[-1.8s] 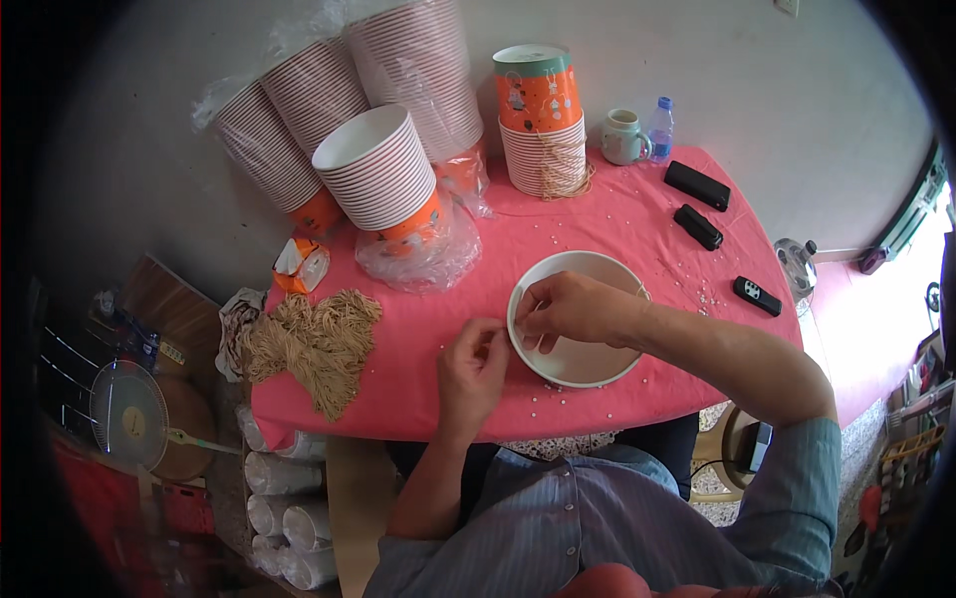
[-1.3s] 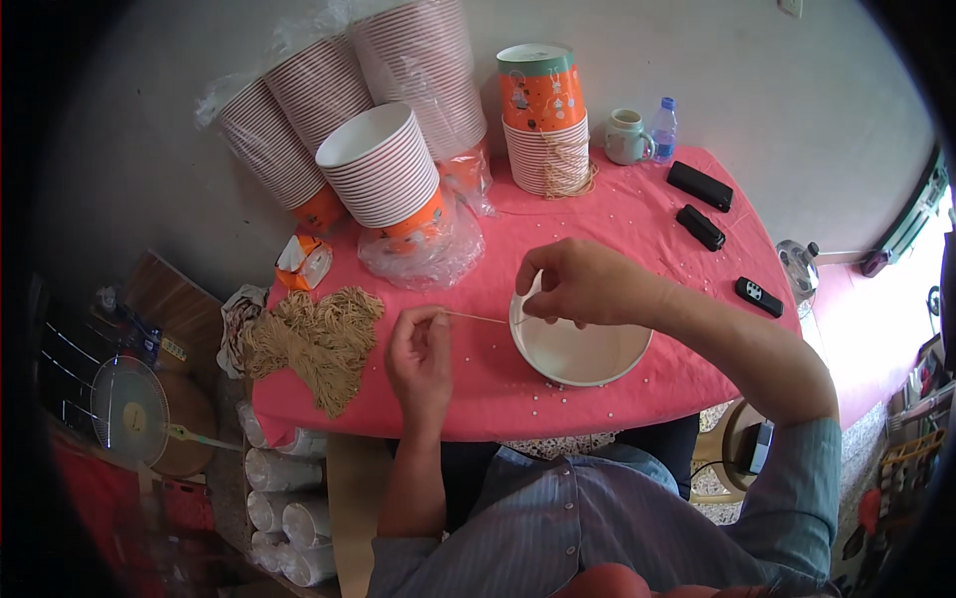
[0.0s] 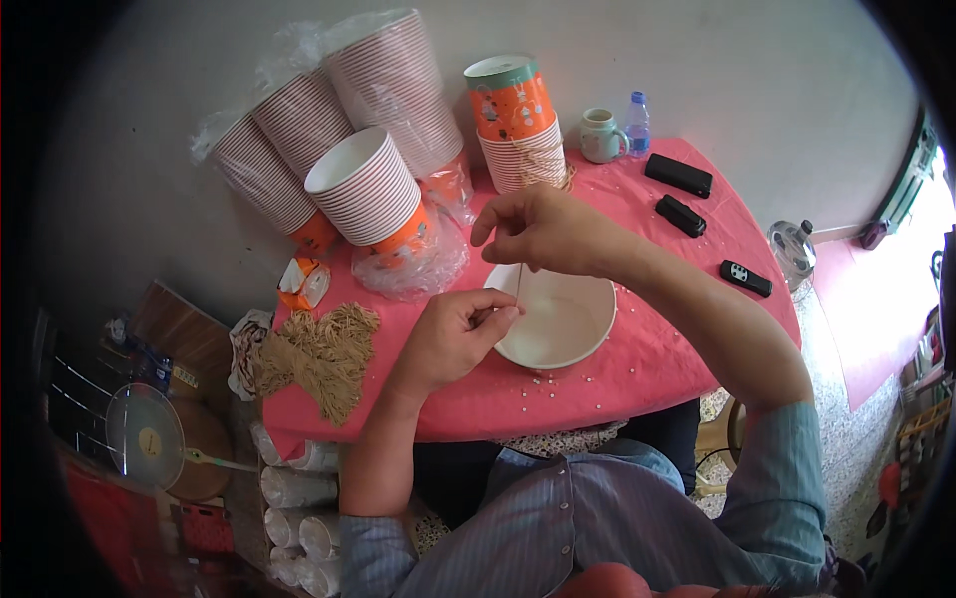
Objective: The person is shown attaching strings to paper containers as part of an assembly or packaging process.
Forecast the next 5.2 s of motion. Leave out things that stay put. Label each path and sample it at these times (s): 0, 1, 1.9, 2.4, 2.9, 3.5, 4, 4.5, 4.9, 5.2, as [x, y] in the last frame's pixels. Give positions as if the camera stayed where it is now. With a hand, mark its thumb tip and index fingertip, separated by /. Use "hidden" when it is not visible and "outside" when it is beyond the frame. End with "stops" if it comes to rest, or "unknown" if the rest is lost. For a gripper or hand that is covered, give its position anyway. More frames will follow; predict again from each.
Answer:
tan twine string: [520, 284] [514, 292] [501, 315] [495, 317] [494, 317] [500, 322] stops
left hand: [514, 313]/[517, 311] [499, 293]/[505, 299] [494, 318]/[505, 316] [487, 318]/[497, 318] [483, 316]/[491, 328] [493, 329]/[504, 337] [490, 328]/[504, 333] [491, 325]/[504, 336] [486, 321]/[500, 331] [488, 318]/[500, 325]
right hand: [491, 257]/[485, 249] [536, 297]/[536, 293] [507, 307]/[507, 303] [504, 317]/[504, 310] [518, 311]/[511, 305] [508, 315]/[505, 309] [513, 313]/[503, 310] [521, 331]/[518, 320] [527, 326]/[521, 321] [527, 322]/[524, 315]

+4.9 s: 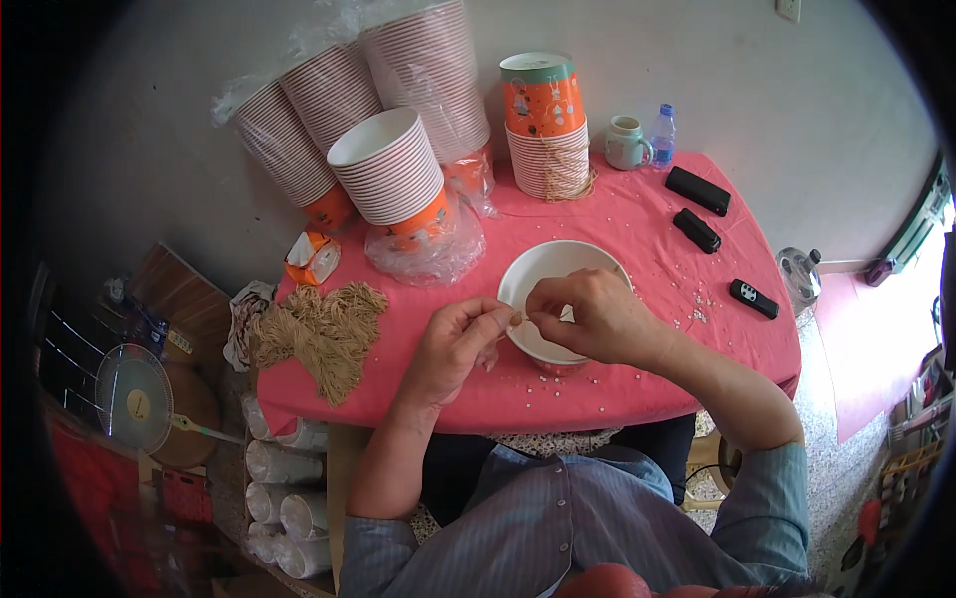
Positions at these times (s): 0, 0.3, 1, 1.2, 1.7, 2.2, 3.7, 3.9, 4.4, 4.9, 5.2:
tan twine string: [520, 318] [521, 315] [521, 315] [520, 320] [530, 319] [524, 324] [518, 320] [519, 320] [514, 322] [514, 318] [501, 318]
left hand: [506, 311]/[517, 323] [507, 308]/[518, 317] [507, 312]/[519, 321] [510, 308]/[518, 312] [514, 316]/[519, 318] [514, 314]/[521, 320] [508, 301]/[511, 309] [508, 310]/[513, 316] [500, 307]/[511, 315] [487, 294]/[499, 306] [471, 310]/[481, 319]
right hand: [544, 320]/[539, 315] [545, 317]/[543, 309] [538, 314]/[536, 305] [540, 316]/[538, 314] [550, 313]/[542, 298] [543, 320]/[534, 310] [539, 320]/[535, 314] [544, 319]/[537, 312] [544, 319]/[539, 316] [546, 330]/[541, 325] [552, 302]/[547, 292]

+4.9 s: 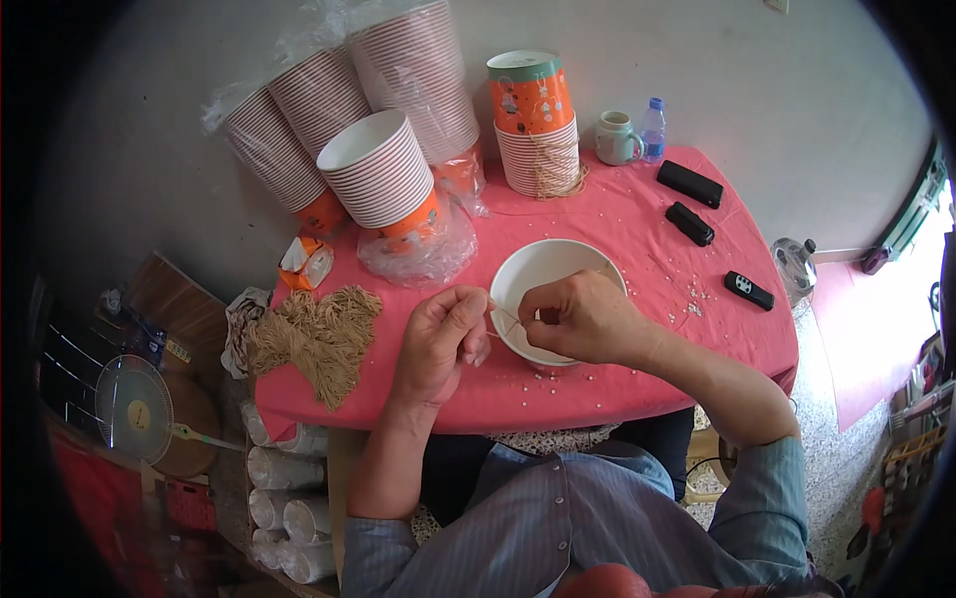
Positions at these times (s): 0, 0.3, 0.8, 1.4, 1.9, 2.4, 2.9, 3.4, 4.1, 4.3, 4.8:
orange paper bucket: [557, 306] [557, 306] [562, 313] [558, 305] [554, 305] [560, 311] [555, 277] [605, 265] [556, 296] [550, 296] [559, 201]
tan twine string: [506, 317] [493, 318] [531, 294] [558, 266] [511, 308] [508, 301] [535, 333] [581, 265] [556, 282] [547, 271] [558, 154]
left hand: [478, 294]/[491, 306] [463, 311]/[474, 320] [529, 309]/[525, 293] [498, 326]/[493, 320] [497, 321]/[496, 312] [492, 322]/[497, 317] [509, 320]/[508, 311] [553, 326]/[544, 301] [507, 262]/[506, 258] [495, 254]/[498, 248] [451, 347]/[450, 337]
right hand: [539, 328]/[533, 324] [544, 300]/[539, 290] [540, 279]/[519, 270] [631, 190]/[626, 181] [553, 304]/[537, 267] [528, 292]/[524, 288] [570, 347]/[573, 333] [615, 217]/[602, 235] [616, 348]/[607, 300] [602, 345]/[604, 298] [618, 170]/[625, 172]

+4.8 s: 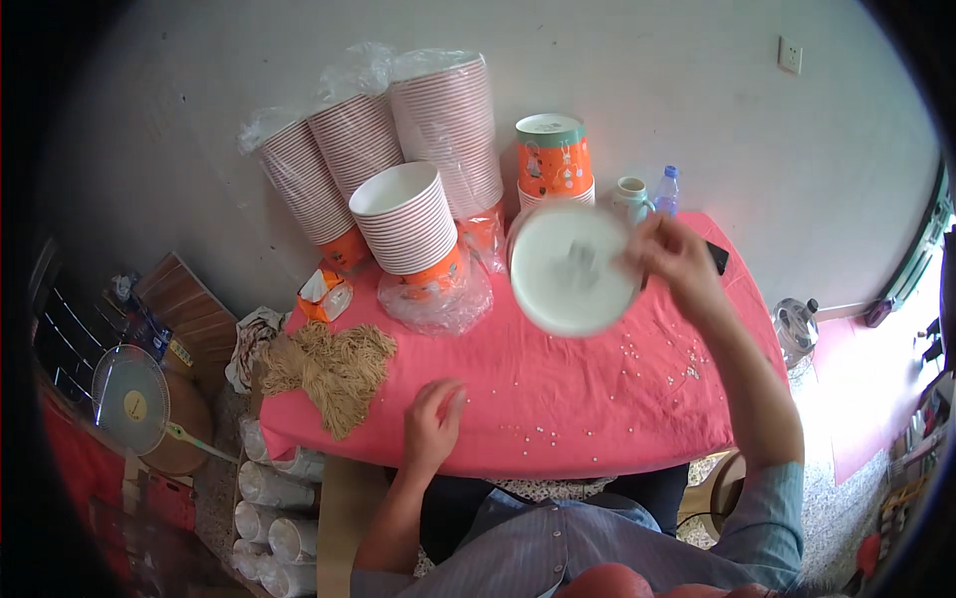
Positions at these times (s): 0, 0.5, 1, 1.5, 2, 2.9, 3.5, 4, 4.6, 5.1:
orange paper bucket: [575, 269] [558, 115] [553, 132] [561, 151] [557, 158] [554, 150] stops
orange paper bucket: [394, 191] [394, 191] [394, 191] [394, 191] [394, 191] [387, 191] [382, 185] [474, 213] [534, 312] [522, 311]
tan twine string: [577, 221] [587, 138] [578, 149] [581, 171] hidden hidden hidden hidden hidden hidden
left hand: [461, 394]/[461, 385] [451, 417]/[450, 407] [453, 421]/[452, 409] [453, 419]/[452, 409] [454, 419]/[453, 409] [391, 244]/[381, 213] [379, 231]/[382, 206] [390, 306]/[388, 283] [564, 369]/[549, 334] [462, 352]/[472, 328]
right hand: [630, 245]/[637, 246] [592, 82]/[596, 100] [578, 90]/[588, 109] [583, 114]/[598, 133] [538, 135]/[542, 120] [417, 202]/[423, 199] [406, 199]/[413, 189] [475, 255]/[479, 241] [590, 247]/[589, 247] [532, 340]/[529, 331]

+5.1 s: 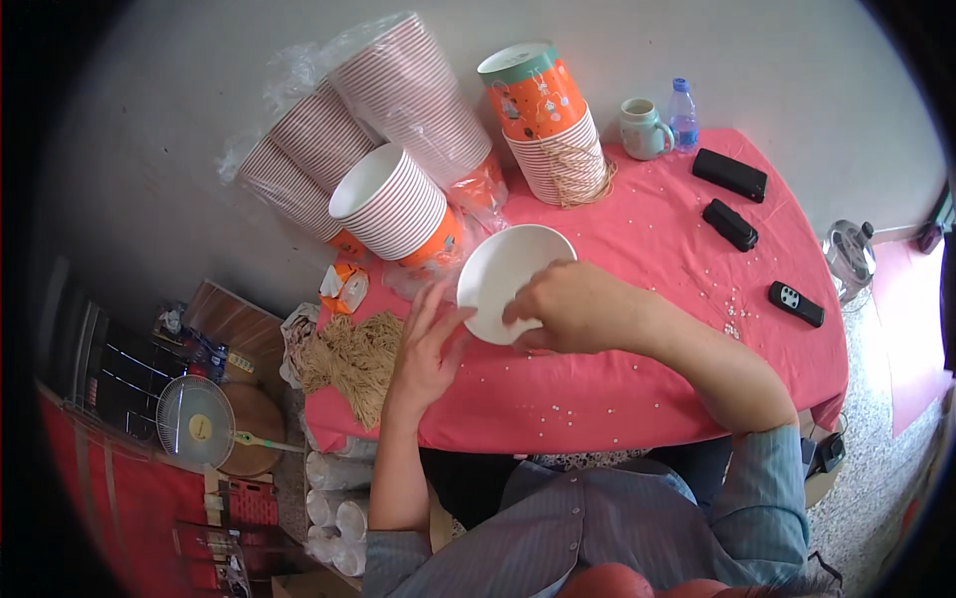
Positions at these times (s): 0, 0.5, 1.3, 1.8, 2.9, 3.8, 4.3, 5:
orange paper bucket: [515, 284] [506, 310] [511, 315] [514, 316] [510, 294] [513, 308] [515, 307] [493, 321]
tan twine string: hidden hidden hidden hidden hidden [385, 322] [369, 305] [447, 306]
left hand: [461, 335]/[466, 309] [468, 331]/[475, 321] [483, 311]/[491, 289] [502, 321]/[505, 288] [405, 337]/[402, 334] [384, 318]/[389, 314] [365, 290]/[366, 291] [437, 293]/[443, 293]
right hand: [525, 319]/[523, 307] [525, 277]/[520, 269] [503, 297]/[519, 285] [515, 300]/[528, 291] [577, 281]/[565, 275] [577, 265]/[568, 267] [573, 264]/[562, 261] [492, 299]/[479, 249]

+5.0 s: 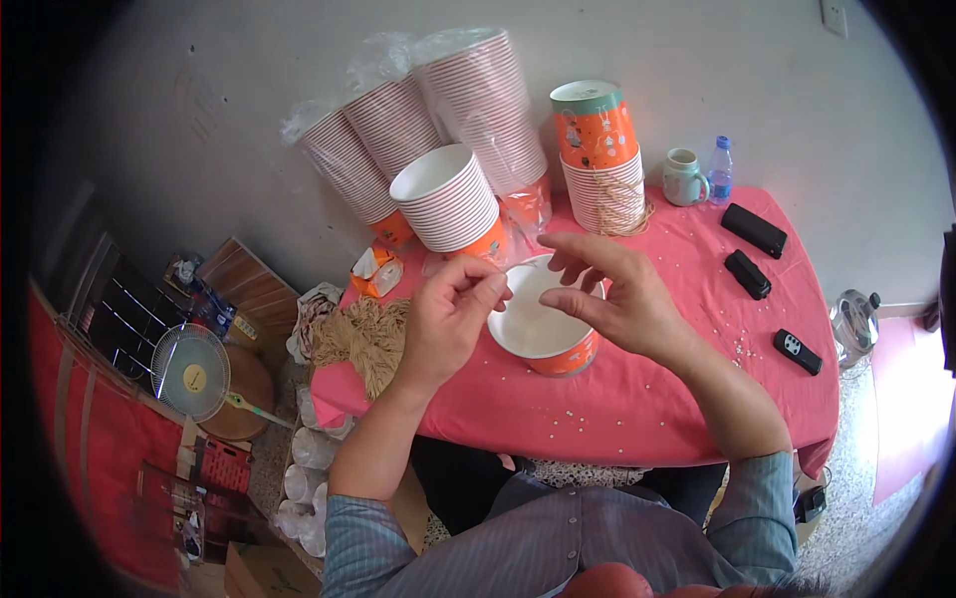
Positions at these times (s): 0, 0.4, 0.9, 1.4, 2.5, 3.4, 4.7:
tan twine string: [503, 293] [536, 293] [533, 305] [536, 329] [543, 314] [542, 331] [521, 293]
left hand: [497, 279]/[501, 281] [519, 308]/[521, 305] [518, 312]/[528, 322] [531, 331]/[538, 327] [538, 324]/[537, 315] [536, 330]/[550, 348] [513, 293]/[546, 306]
right hand: [548, 291]/[545, 247] [558, 287]/[556, 283] [563, 282]/[563, 270] [543, 330]/[549, 319] [553, 318]/[563, 311] [557, 332]/[547, 307] [538, 303]/[517, 293]

